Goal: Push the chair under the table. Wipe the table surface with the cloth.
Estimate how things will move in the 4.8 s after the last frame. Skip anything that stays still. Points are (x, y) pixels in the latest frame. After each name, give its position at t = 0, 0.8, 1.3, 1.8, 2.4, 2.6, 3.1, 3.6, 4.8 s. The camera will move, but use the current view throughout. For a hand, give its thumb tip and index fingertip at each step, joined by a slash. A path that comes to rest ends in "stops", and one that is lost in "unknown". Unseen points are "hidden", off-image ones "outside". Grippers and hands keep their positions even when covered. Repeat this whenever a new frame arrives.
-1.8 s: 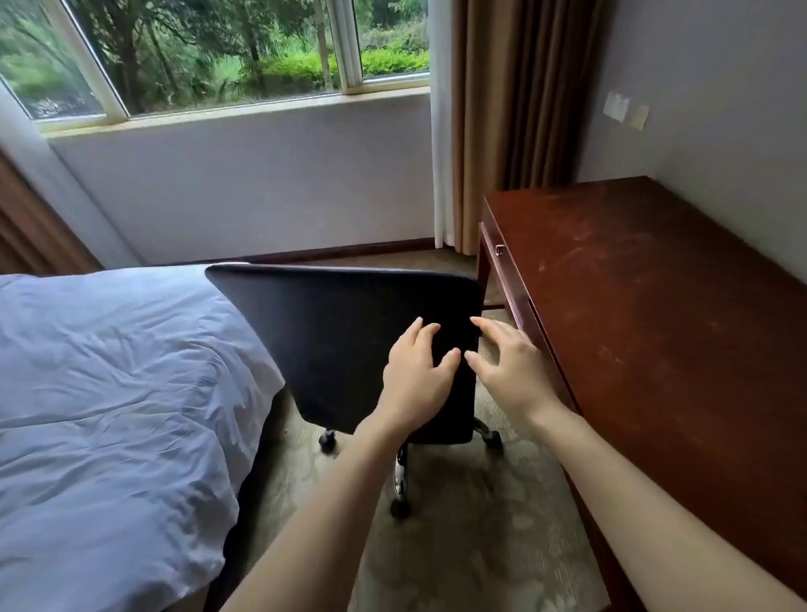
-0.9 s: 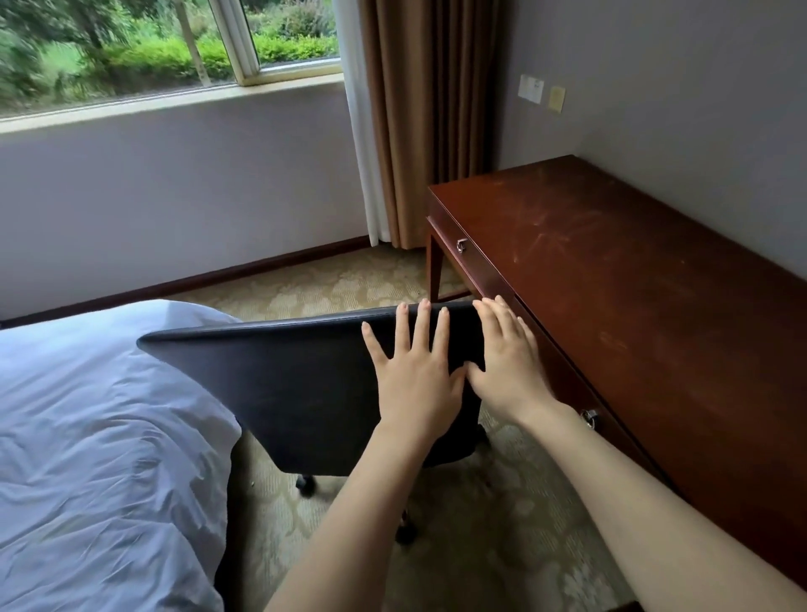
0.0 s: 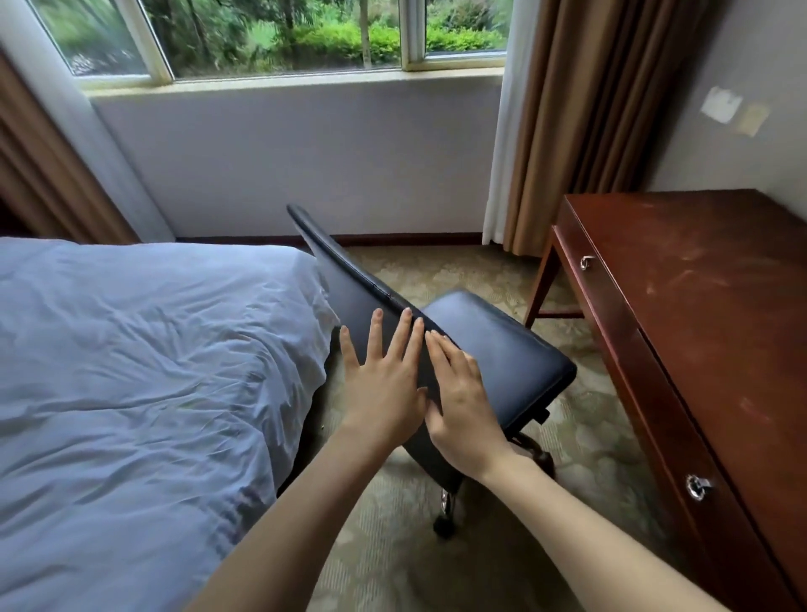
black office chair: (460, 347) (422, 347) (434, 369) stops
left hand: (426, 374)/(417, 308) (402, 343)/(365, 285) (669, 472)/(658, 412) outside outside outside outside outside outside
right hand: (423, 391)/(425, 332) (467, 390)/(456, 359) (729, 502)/(721, 465) outside outside outside outside outside outside

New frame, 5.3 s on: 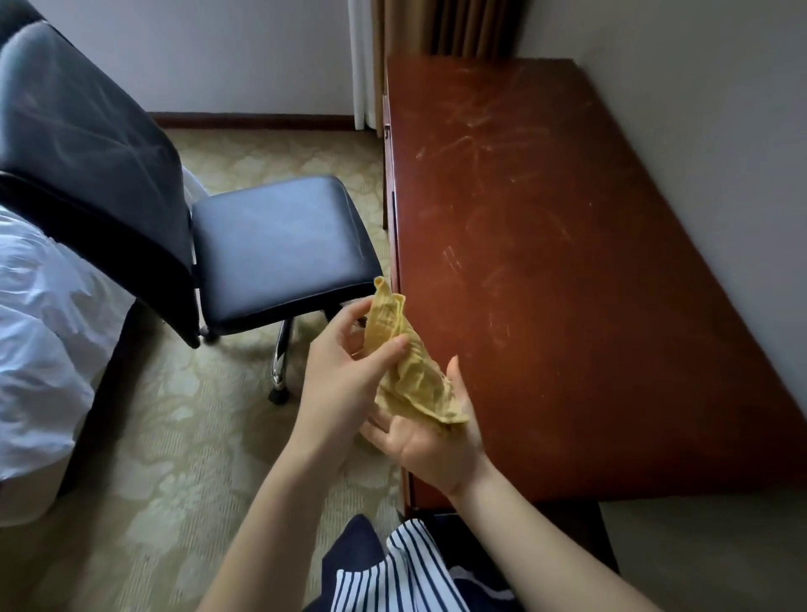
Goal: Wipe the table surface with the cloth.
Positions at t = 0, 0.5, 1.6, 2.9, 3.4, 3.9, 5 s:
yellow cloth: (407, 363) (547, 405) (545, 405) (441, 375) (502, 471) (489, 373) (597, 455)
left hand: (407, 338)/(393, 299) (454, 397)/(443, 360) (449, 501)/(423, 411) (411, 483)/(383, 415) (417, 461)/(390, 394) (403, 458)/(383, 391) (517, 435)/(513, 377)
right hand: (444, 353)/(374, 362) (589, 390)/(542, 384) (521, 420)/(540, 385) (431, 396)/(429, 364) (508, 507)/(485, 474) (485, 385)/(481, 359) (603, 491)/(599, 442)

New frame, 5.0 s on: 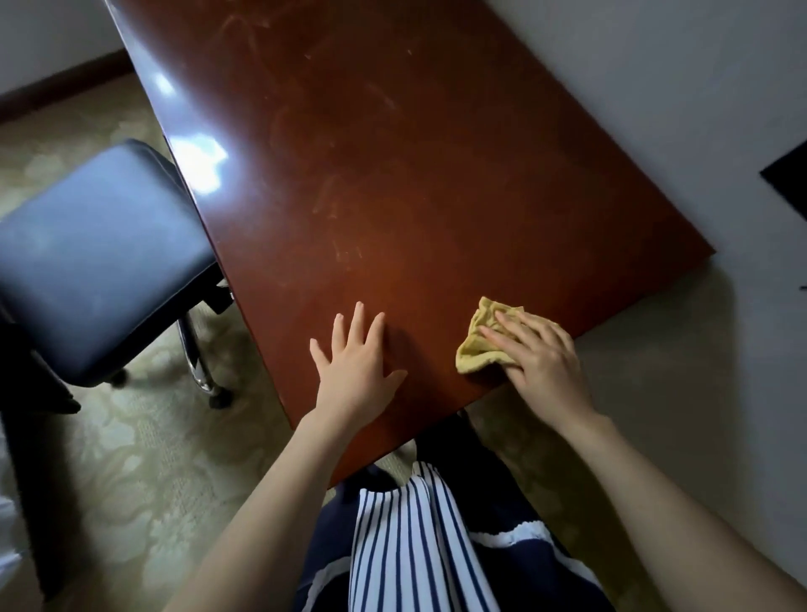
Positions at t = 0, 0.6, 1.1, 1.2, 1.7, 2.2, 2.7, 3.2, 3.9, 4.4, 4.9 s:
yellow cloth: (496, 336) (525, 216) (476, 323) (510, 321) (637, 215) (553, 201) (610, 272) (661, 213) (553, 309) (544, 176) (446, 265)
left hand: (402, 363)/(377, 304) (431, 344)/(402, 288) (420, 312)/(406, 256) (449, 311)/(428, 249) (496, 333)/(495, 247) (484, 344)/(492, 250) (489, 353)/(497, 248) (490, 354)/(496, 248) (480, 354)/(471, 249) (419, 371)/(344, 290) (417, 373)/(339, 299)
right hand: (507, 372)/(486, 328) (515, 236)/(514, 209) (491, 367)/(463, 326) (524, 363)/(496, 320) (633, 236)/(639, 209) (541, 221)/(540, 189) (617, 305)/(612, 261) (655, 227)/(665, 207) (562, 337)/(540, 304) (541, 190)/(544, 167) (440, 294)/(425, 259)

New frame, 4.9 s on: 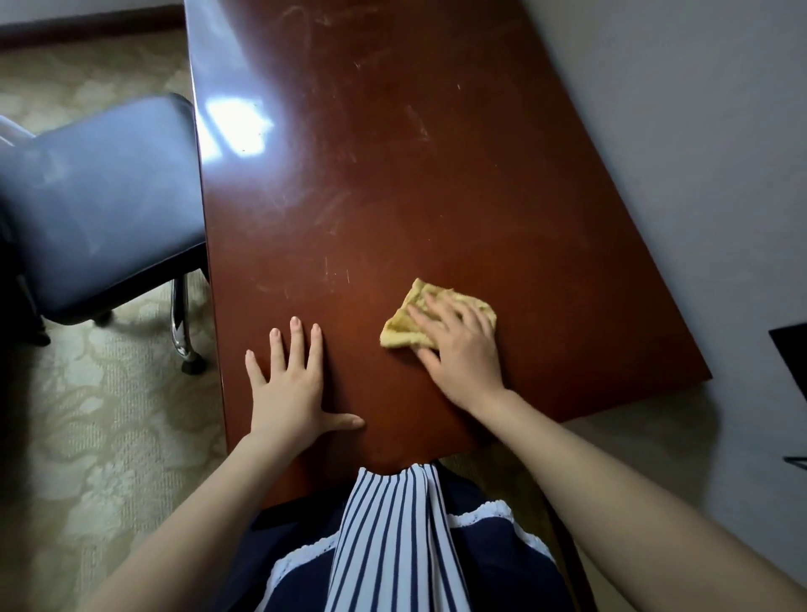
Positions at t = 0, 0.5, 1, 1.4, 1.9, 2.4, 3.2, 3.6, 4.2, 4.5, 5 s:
yellow cloth: (429, 317) (485, 342) (465, 242) (392, 338) (532, 306) (570, 217) (427, 386) (403, 333) (347, 369) (278, 475) (265, 393)
left hand: (366, 419)/(311, 321) (367, 417)/(311, 320) (365, 418)/(309, 319) (363, 418)/(310, 320) (384, 399)/(307, 322) (386, 399)/(307, 321) (362, 389)/(307, 320) (317, 424)/(253, 368) (234, 473)/(215, 410) (191, 514)/(193, 445) (191, 467)/(177, 378)
right hand: (414, 344)/(409, 304) (491, 372)/(479, 334) (447, 255)/(457, 235) (382, 366)/(371, 333) (536, 335)/(534, 299) (557, 221)/(566, 212) (430, 425)/(406, 391) (415, 355)/(394, 335) (332, 385)/(335, 348) (267, 497)/(267, 451) (257, 409)/(249, 372)

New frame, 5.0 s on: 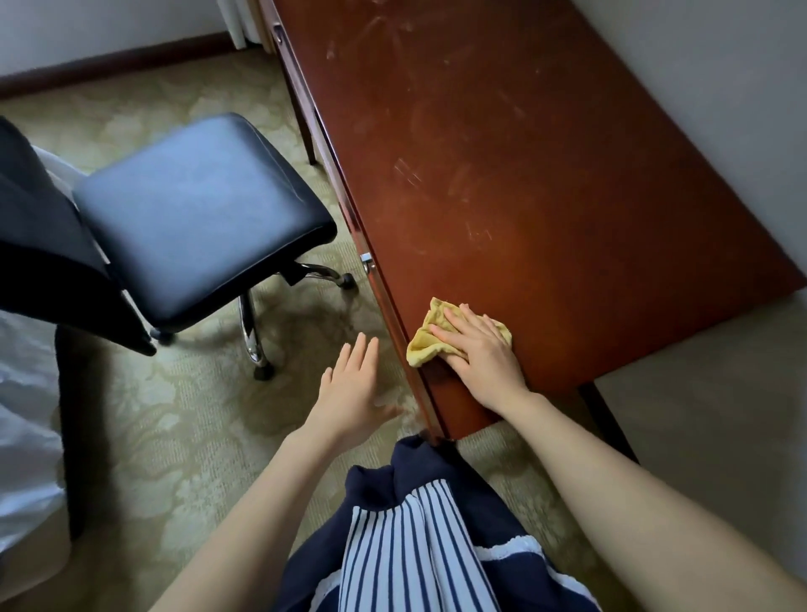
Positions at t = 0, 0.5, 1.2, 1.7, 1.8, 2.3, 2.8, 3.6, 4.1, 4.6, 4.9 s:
yellow cloth: (448, 333) (392, 254) (405, 259) (414, 286) (424, 276) (503, 206) (393, 243) (415, 161) (389, 225) (495, 268) (541, 212)
left hand: (401, 401)/(370, 330) (376, 325)/(343, 267) (338, 239)/(350, 189) (369, 234)/(373, 181) (367, 229)/(373, 181) (351, 224)/(373, 184) (337, 219)/(373, 187) (333, 201)/(348, 163) (371, 189)/(384, 152) (405, 245)/(424, 174) (399, 251)/(424, 175)
right hand: (442, 348)/(430, 318) (382, 268)/(370, 244) (389, 270)/(401, 246) (401, 300)/(420, 281) (413, 293)/(427, 270) (490, 207)/(507, 199) (383, 265)/(375, 232) (406, 168)/(411, 144) (379, 245)/(371, 221) (492, 294)/(496, 252) (544, 226)/(551, 198)

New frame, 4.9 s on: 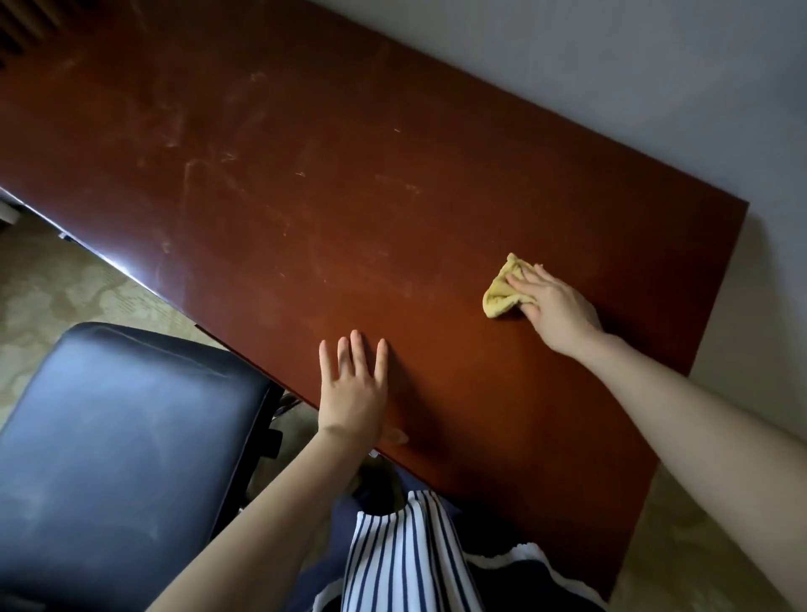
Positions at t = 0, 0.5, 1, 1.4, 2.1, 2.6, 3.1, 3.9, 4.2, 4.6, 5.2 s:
yellow cloth: (509, 286) (449, 262) (453, 405) (525, 372) (553, 210) (510, 333) (600, 309) (589, 206) (605, 275) (627, 199) (527, 133)
left hand: (411, 429)/(377, 329) (397, 436)/(376, 325) (411, 410)/(378, 322) (455, 385)/(434, 294) (465, 335)/(461, 268) (469, 260)/(487, 232) (530, 304)/(522, 218) (527, 305)/(523, 219) stops
right hand: (523, 301)/(509, 266) (443, 277)/(440, 245) (453, 430)/(427, 405) (531, 399)/(507, 360) (546, 220)/(550, 194) (493, 357)/(490, 327) (608, 339)/(602, 298) (576, 222)/(576, 193) (602, 299)/(579, 272) (638, 218)/(627, 189) (517, 144)/(515, 119)

